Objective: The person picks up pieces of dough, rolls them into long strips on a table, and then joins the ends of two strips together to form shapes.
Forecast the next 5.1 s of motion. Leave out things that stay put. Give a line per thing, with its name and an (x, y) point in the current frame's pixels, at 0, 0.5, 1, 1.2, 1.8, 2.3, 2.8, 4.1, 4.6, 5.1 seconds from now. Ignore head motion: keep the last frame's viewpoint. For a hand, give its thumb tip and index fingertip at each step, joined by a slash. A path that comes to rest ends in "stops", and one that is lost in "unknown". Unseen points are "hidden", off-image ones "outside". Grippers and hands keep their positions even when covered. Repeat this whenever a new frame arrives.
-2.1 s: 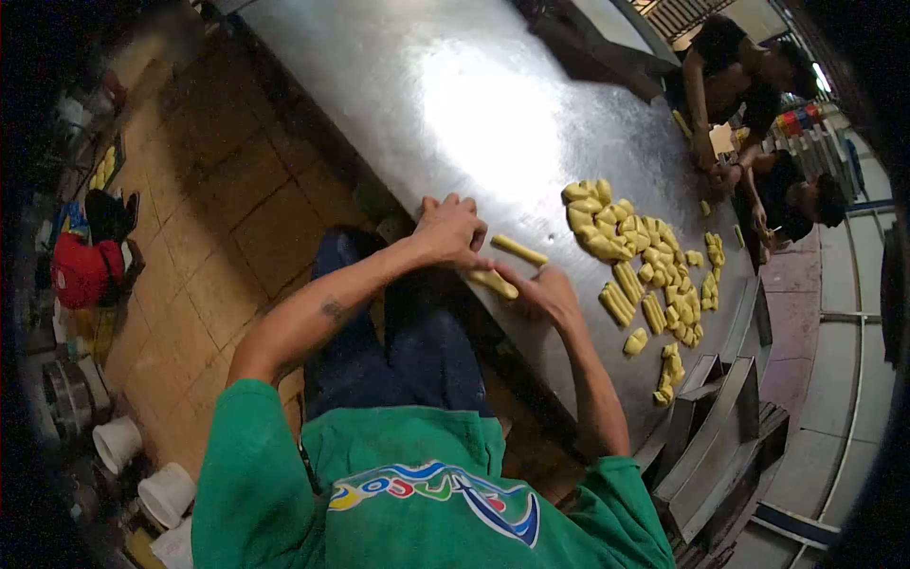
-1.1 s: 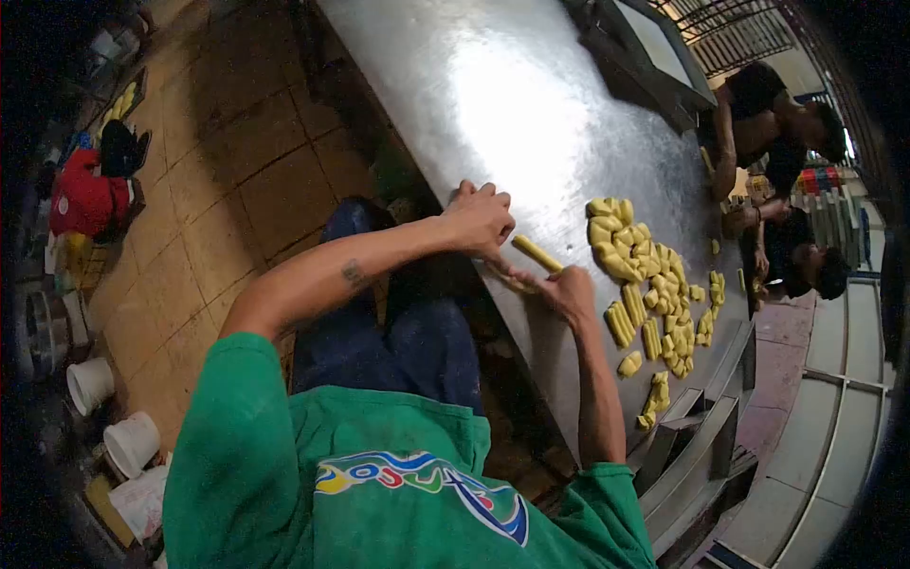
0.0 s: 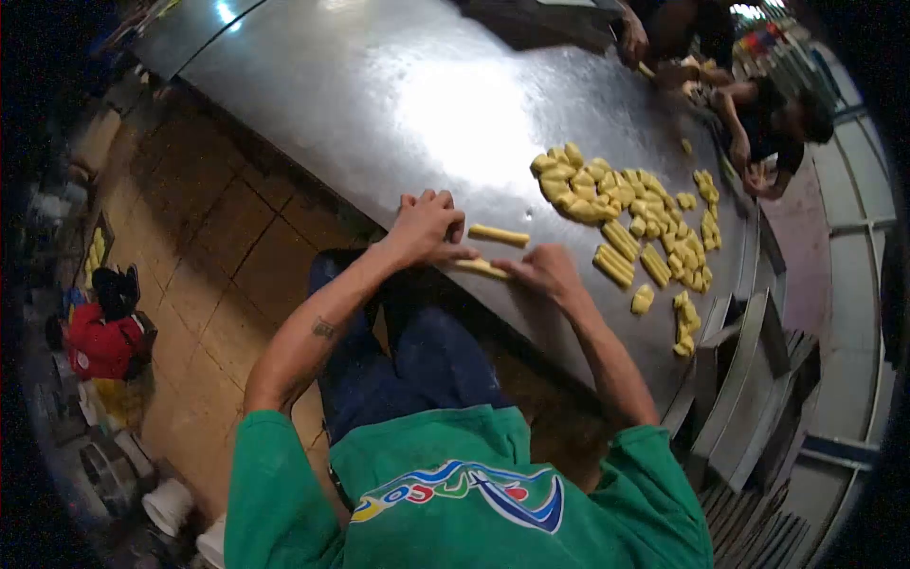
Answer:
yellow dough strip: (499, 235) (499, 235) (499, 235) (499, 235) (485, 241) (484, 248) (487, 248) (500, 232) stops
yellow dough strip: (482, 267) (479, 261) (484, 259) (486, 258) (486, 258) (483, 258) (484, 258) (498, 242) stops
yellow dough piece: (646, 294) (646, 294) (646, 294) (646, 294) (646, 294) (646, 294) (646, 294) (644, 295) (541, 300) (504, 278)
left hand: (473, 256)/(448, 239) (470, 253)/(451, 233) (476, 240)/(454, 229) (470, 232)/(451, 223) (456, 232)/(459, 228) (458, 243)/(459, 237) (472, 255)/(476, 230) (475, 237)/(480, 214) (528, 291)/(528, 299) (498, 287)/(503, 264)
right hand: (495, 266)/(535, 278) (489, 254)/(534, 258) (497, 258)/(527, 267) (509, 250)/(534, 263) (521, 252)/(520, 245) (518, 261)/(516, 250) (499, 271)/(507, 247) (645, 297)/(649, 310) (551, 309)/(552, 296) (509, 287)/(506, 273)

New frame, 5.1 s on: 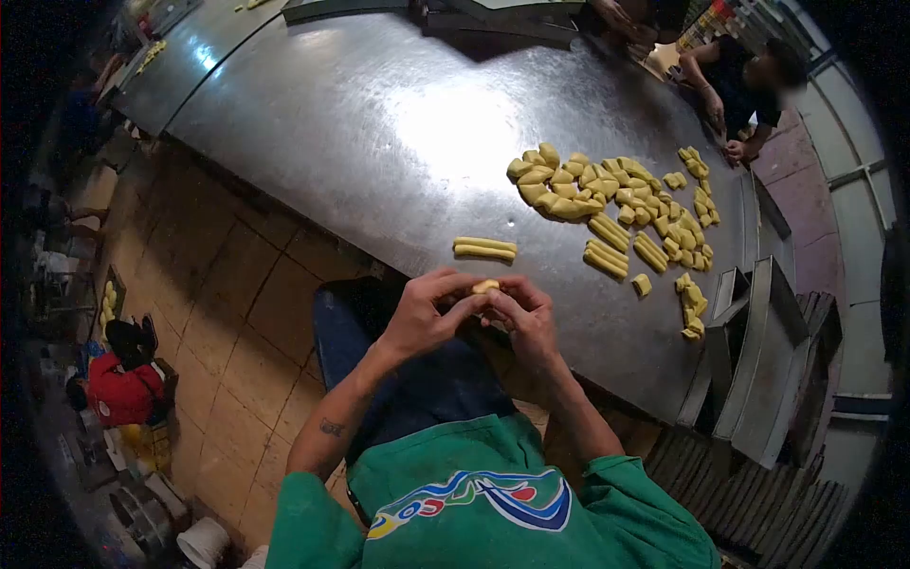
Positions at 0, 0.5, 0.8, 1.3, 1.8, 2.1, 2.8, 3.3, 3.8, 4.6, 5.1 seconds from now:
yellow dough piece: (486, 287) (485, 310) (475, 294) (464, 290) (465, 290) (461, 291) (464, 287) (462, 290) (461, 290) (462, 280) (474, 273)
left hand: (478, 298)/(481, 275) (476, 306)/(479, 297) (473, 284)/(470, 278) (461, 290)/(437, 278) (456, 288)/(438, 270) (451, 290)/(438, 273) (473, 279)/(443, 258) (466, 274)/(441, 256) (459, 289)/(430, 267) (455, 268)/(431, 255) (451, 253)/(434, 246)
right hand: (491, 296)/(488, 283) (491, 298)/(491, 296) (482, 286)/(486, 290) (477, 292)/(500, 300) (474, 294)/(513, 287) (486, 288)/(520, 298) (478, 272)/(516, 278) (478, 277)/(525, 268) (485, 288)/(528, 284) (488, 269)/(525, 278) (500, 261)/(524, 271)

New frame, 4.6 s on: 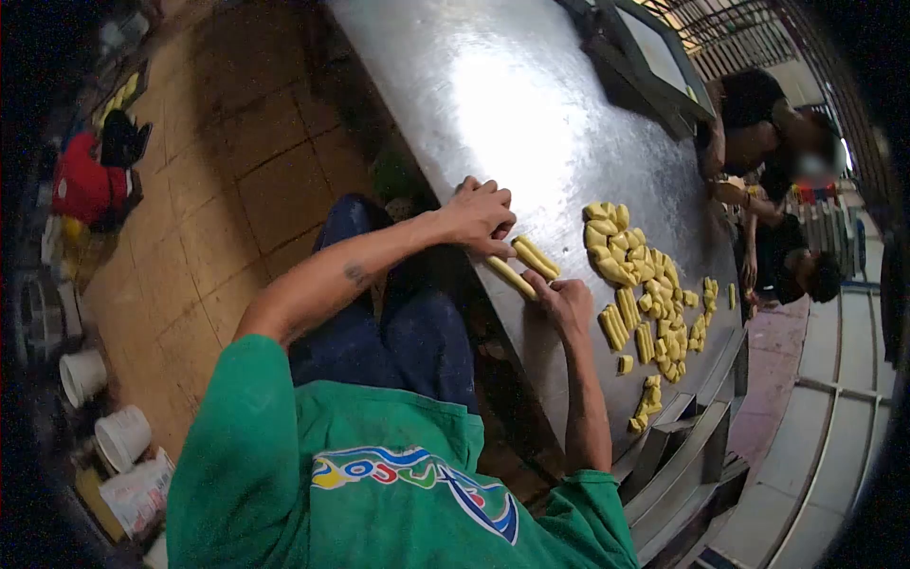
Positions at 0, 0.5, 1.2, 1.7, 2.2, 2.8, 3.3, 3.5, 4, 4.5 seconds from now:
yellow dough strip: (537, 253) (537, 253) (537, 253) (537, 256) (534, 255) (540, 306) (647, 417) (613, 404) stops
yellow dough strip: (533, 262) (533, 262) (533, 262) (532, 263) (530, 260) (533, 310) (641, 421) (608, 407) stops
yellow dough piece: (512, 276) (514, 275) (551, 247) (545, 250) (539, 250) (549, 302) (655, 412) (618, 399) stops
yellow dough piece: (624, 364) (624, 364) (624, 364) (624, 364) (624, 364) (624, 364) (624, 364) (624, 364) (629, 366) (554, 283)
left hand: (507, 260)/(491, 236) (513, 246)/(500, 230) (539, 230)/(540, 227) (534, 236)/(535, 231) (525, 268)/(547, 241) (547, 316)/(544, 304) (567, 345)/(566, 337) (553, 325)/(557, 319) (550, 321)/(553, 313) (562, 276)/(562, 269)
right hand: (529, 279)/(549, 304) (545, 279)/(554, 298) (572, 265)/(576, 257) (565, 269)/(567, 262) (536, 275)/(552, 254) (560, 318)/(557, 310) (661, 415)/(656, 408) (634, 411)/(628, 411) (632, 359)/(635, 361) (565, 305)/(558, 287)

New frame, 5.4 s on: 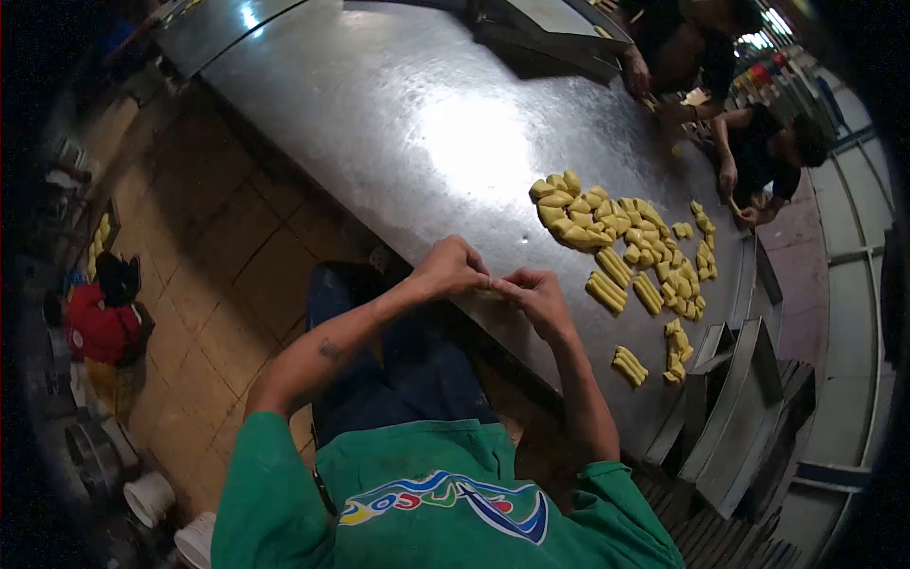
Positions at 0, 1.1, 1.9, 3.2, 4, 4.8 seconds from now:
yellow dough piece: (492, 293) (486, 288) (485, 279) (485, 278) (488, 274) (501, 257)
left hand: (492, 284)/(479, 281) (483, 279)/(465, 262) (480, 286)/(458, 257) (475, 270)/(449, 251) (483, 254)/(457, 243) (474, 254)/(480, 245)
right hand: (497, 282)/(500, 290) (484, 283)/(522, 291) (491, 290)/(525, 288) (496, 270)/(538, 278) (501, 271)/(532, 281) (522, 270)/(525, 263)

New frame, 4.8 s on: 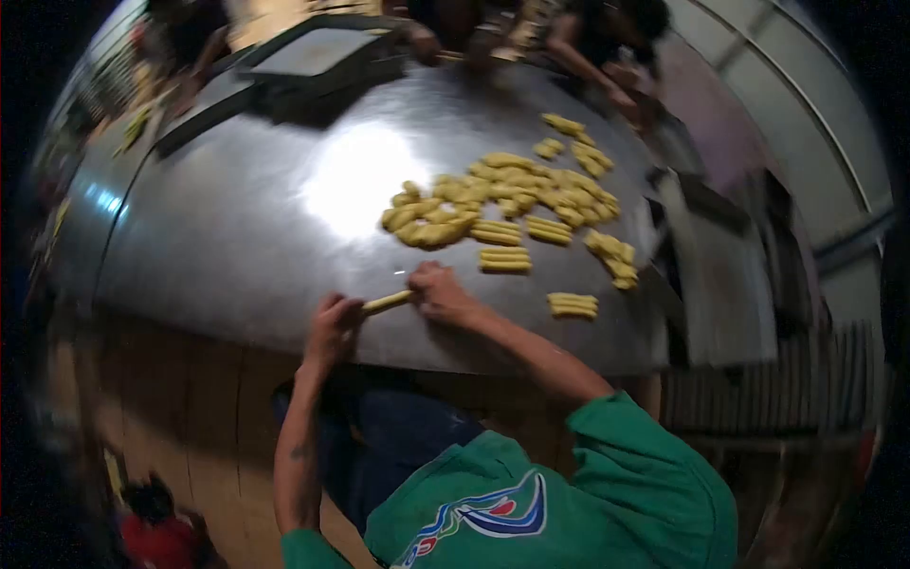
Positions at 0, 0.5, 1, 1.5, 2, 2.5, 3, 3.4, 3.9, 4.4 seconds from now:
yellow dough piece: (594, 239) (537, 261) (440, 298) (373, 337) (389, 352) stops
left hand: (362, 315)/(361, 305) (330, 358)/(321, 331) (393, 326)/(404, 324) (364, 344)/(370, 329) (375, 345)/(382, 340) (379, 338)/(381, 343) (377, 347)/(364, 349) (386, 346)/(363, 341) stops
right hand: (414, 297)/(412, 289) (589, 237)/(591, 224) (463, 300)/(449, 290) (382, 343)/(377, 332) (388, 333)/(386, 318) (388, 336)/(395, 338) (396, 341)/(414, 338) (390, 343)/(425, 344) (390, 344)/(433, 331) (389, 347)/(433, 328)

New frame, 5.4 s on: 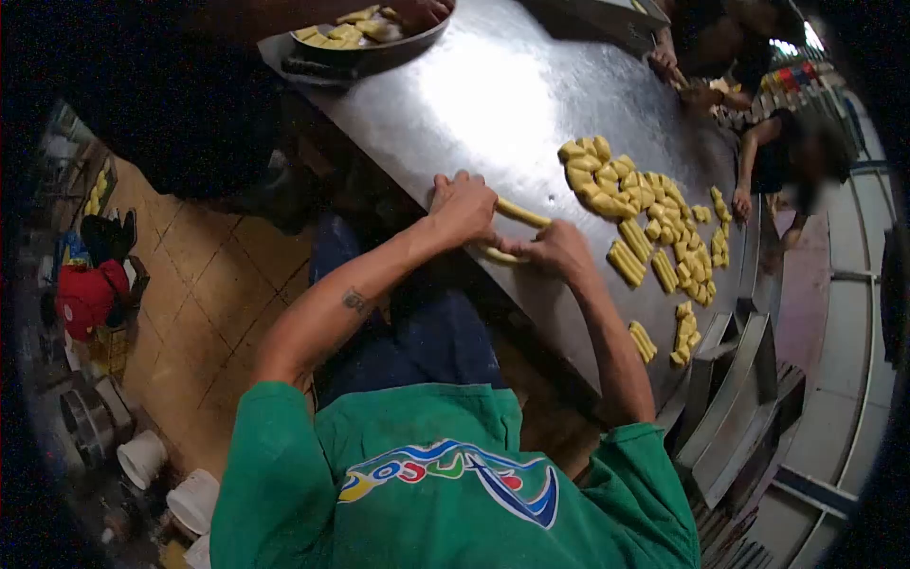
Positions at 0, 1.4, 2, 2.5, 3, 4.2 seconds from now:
yellow dough piece: (522, 213) (522, 213) (528, 202) (524, 204) (531, 213) (542, 208)
yellow dough piece: (500, 255) (511, 244) (524, 215) (520, 214) (527, 221) (537, 218)
yellow dough piece: hidden (691, 310) (691, 310) (691, 310) (691, 310) (540, 246)
left hand: (500, 247)/(481, 219) (485, 237)/(481, 222) (502, 189)/(504, 184) (499, 193)/(503, 182) (511, 216)/(521, 198) (531, 246)/(538, 235)
right hand: (506, 245)/(543, 256) (545, 253)/(547, 247) (556, 217)/(556, 204) (553, 226)/(553, 211) (541, 234)/(552, 220) (564, 263)/(551, 245)

